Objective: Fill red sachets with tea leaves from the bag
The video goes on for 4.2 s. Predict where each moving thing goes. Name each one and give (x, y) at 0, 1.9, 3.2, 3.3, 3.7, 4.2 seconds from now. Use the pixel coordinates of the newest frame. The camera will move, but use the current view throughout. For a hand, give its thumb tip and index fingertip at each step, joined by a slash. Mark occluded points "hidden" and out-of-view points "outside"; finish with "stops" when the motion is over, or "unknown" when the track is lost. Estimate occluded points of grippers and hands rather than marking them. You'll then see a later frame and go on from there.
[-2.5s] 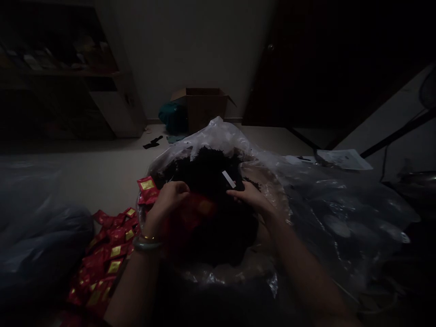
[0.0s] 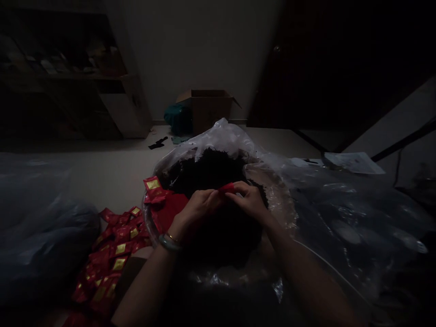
red sachet with gold label: (225, 193) (224, 197) (206, 186) stops
left hand: (220, 192)/(220, 206) (219, 206)/(223, 192) (210, 190)/(204, 180) stops
right hand: (225, 193)/(226, 194) (229, 186)/(219, 193) (223, 227)/(216, 199) (221, 233)/(210, 204) (221, 205)/(217, 191) (223, 223)/(217, 191)

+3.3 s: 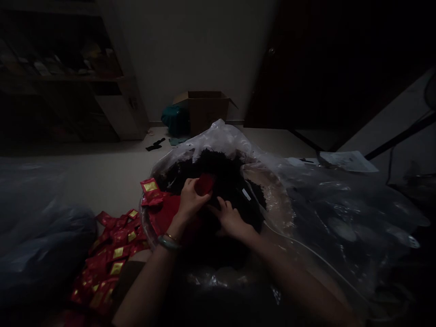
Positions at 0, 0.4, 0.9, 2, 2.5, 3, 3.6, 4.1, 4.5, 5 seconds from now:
red sachet with gold label: (204, 188) (204, 187) (202, 186) (202, 186) (202, 187) (206, 189) (209, 194) (210, 194) (219, 198) (219, 201)
left hand: (209, 191)/(203, 181) (209, 192)/(203, 182) (207, 189)/(201, 180) (206, 189)/(200, 180) (208, 190)/(200, 178) (211, 195)/(206, 176) (200, 195)/(208, 187) (203, 192)/(211, 189) (212, 199)/(221, 195) (217, 200)/(223, 199)
right hand: (220, 234)/(209, 205) (219, 206)/(215, 192) (222, 224)/(215, 192) (214, 219)/(210, 198) (222, 218)/(223, 184) (223, 226)/(219, 195) (224, 217)/(218, 194) (230, 201)/(226, 187) (232, 185)/(237, 170) (226, 190)/(228, 175)

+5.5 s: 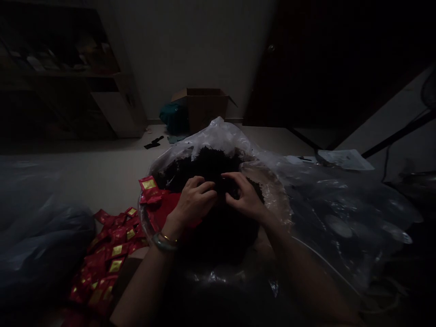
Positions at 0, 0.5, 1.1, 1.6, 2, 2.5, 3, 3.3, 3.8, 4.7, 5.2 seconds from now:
red sachet with gold label: (216, 200) (220, 205) (220, 207) (218, 205) (218, 208) (216, 206) (219, 214) (221, 214) (222, 192) (224, 198) (221, 195)
left hand: (214, 196)/(215, 198) (216, 194)/(218, 196) (220, 198)/(219, 203) (218, 197)/(218, 200) (220, 198)/(219, 202) (215, 196)/(216, 196) (217, 192)/(213, 196) (220, 191)/(215, 196) (227, 207)/(218, 182) (233, 216)/(228, 191) (232, 212)/(229, 197)
right hand: (226, 192)/(220, 177) (224, 195)/(217, 191) (224, 200)/(215, 178) (224, 202)/(216, 192) (221, 205)/(221, 202) (224, 193)/(221, 179) (221, 193)/(219, 187) (222, 192)/(223, 191) (229, 182)/(231, 189) (228, 194)/(226, 195) (226, 197)/(222, 193)

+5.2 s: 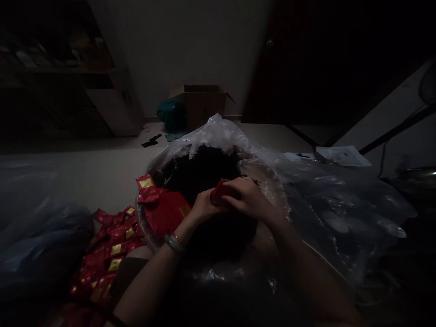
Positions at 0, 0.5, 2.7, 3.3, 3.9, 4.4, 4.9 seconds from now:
red sachet with gold label: (219, 193) (221, 198) (213, 194) (218, 203) stops
black handheld heat sealer: hidden hidden (239, 177) (224, 188) stops
left hand: (230, 210)/(227, 195) (232, 211)/(228, 201) (226, 198)/(220, 191) (231, 210)/(226, 200) (229, 203)/(225, 196) (229, 203)/(224, 197) (222, 190)/(221, 187)
right hand: (223, 195)/(220, 191) (220, 201)/(222, 202) (238, 177)/(237, 183) (227, 193)/(224, 191) stops

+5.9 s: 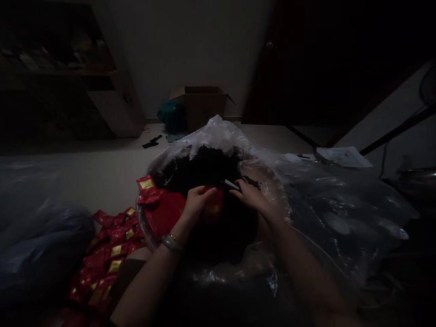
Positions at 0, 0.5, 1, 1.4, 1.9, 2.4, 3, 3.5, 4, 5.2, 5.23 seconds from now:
red sachet with gold label: (213, 204) (220, 211) (238, 183) (109, 203) stops
black handheld heat sealer: (232, 184) hidden hidden hidden (229, 194) stops
red sachet with gold label: hidden (173, 210) (173, 210) (173, 210) (186, 219) (184, 218) (198, 195) (208, 203) (211, 202) (224, 191) (223, 191)
left hand: (219, 188)/(217, 190) (220, 188)/(220, 198) (209, 193)/(210, 200) (205, 206)/(202, 198) (179, 201)/(178, 198) (181, 199)/(179, 200) (194, 178)/(183, 170) (217, 197)/(217, 191) (217, 191)/(220, 189) (222, 201)/(222, 183) (221, 199)/(221, 183)
right hand: (231, 191)/(234, 185) (221, 189)/(220, 192) (246, 168)/(248, 171) (216, 195)/(209, 190) (211, 209)/(205, 206) (196, 230)/(191, 229) (209, 205)/(203, 205) (219, 189)/(212, 178) (221, 194)/(220, 200) (221, 187)/(219, 195) (221, 187)/(218, 195)

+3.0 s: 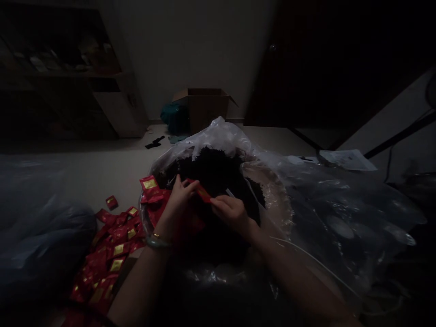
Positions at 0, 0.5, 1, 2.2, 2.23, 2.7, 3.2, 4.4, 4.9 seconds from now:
red sachet with gold label: (201, 195) (211, 202) (214, 202) (227, 191) (226, 192) (223, 195) (223, 197) (205, 191) (209, 190)
left hand: (196, 178)/(186, 170) (219, 197)/(220, 192) (219, 192)/(222, 189) (224, 201)/(224, 184) (223, 200)/(223, 184) (225, 201)/(222, 185) (219, 201)/(222, 192) (208, 195)/(206, 180) (209, 191)/(208, 184)
right hand: (212, 205)/(205, 206) (222, 190)/(214, 179) (223, 194)/(222, 201) (223, 187)/(221, 196) (223, 187)/(220, 195) (222, 190)/(217, 198) (220, 189)/(214, 201) (236, 229)/(223, 209) (225, 208)/(219, 198)

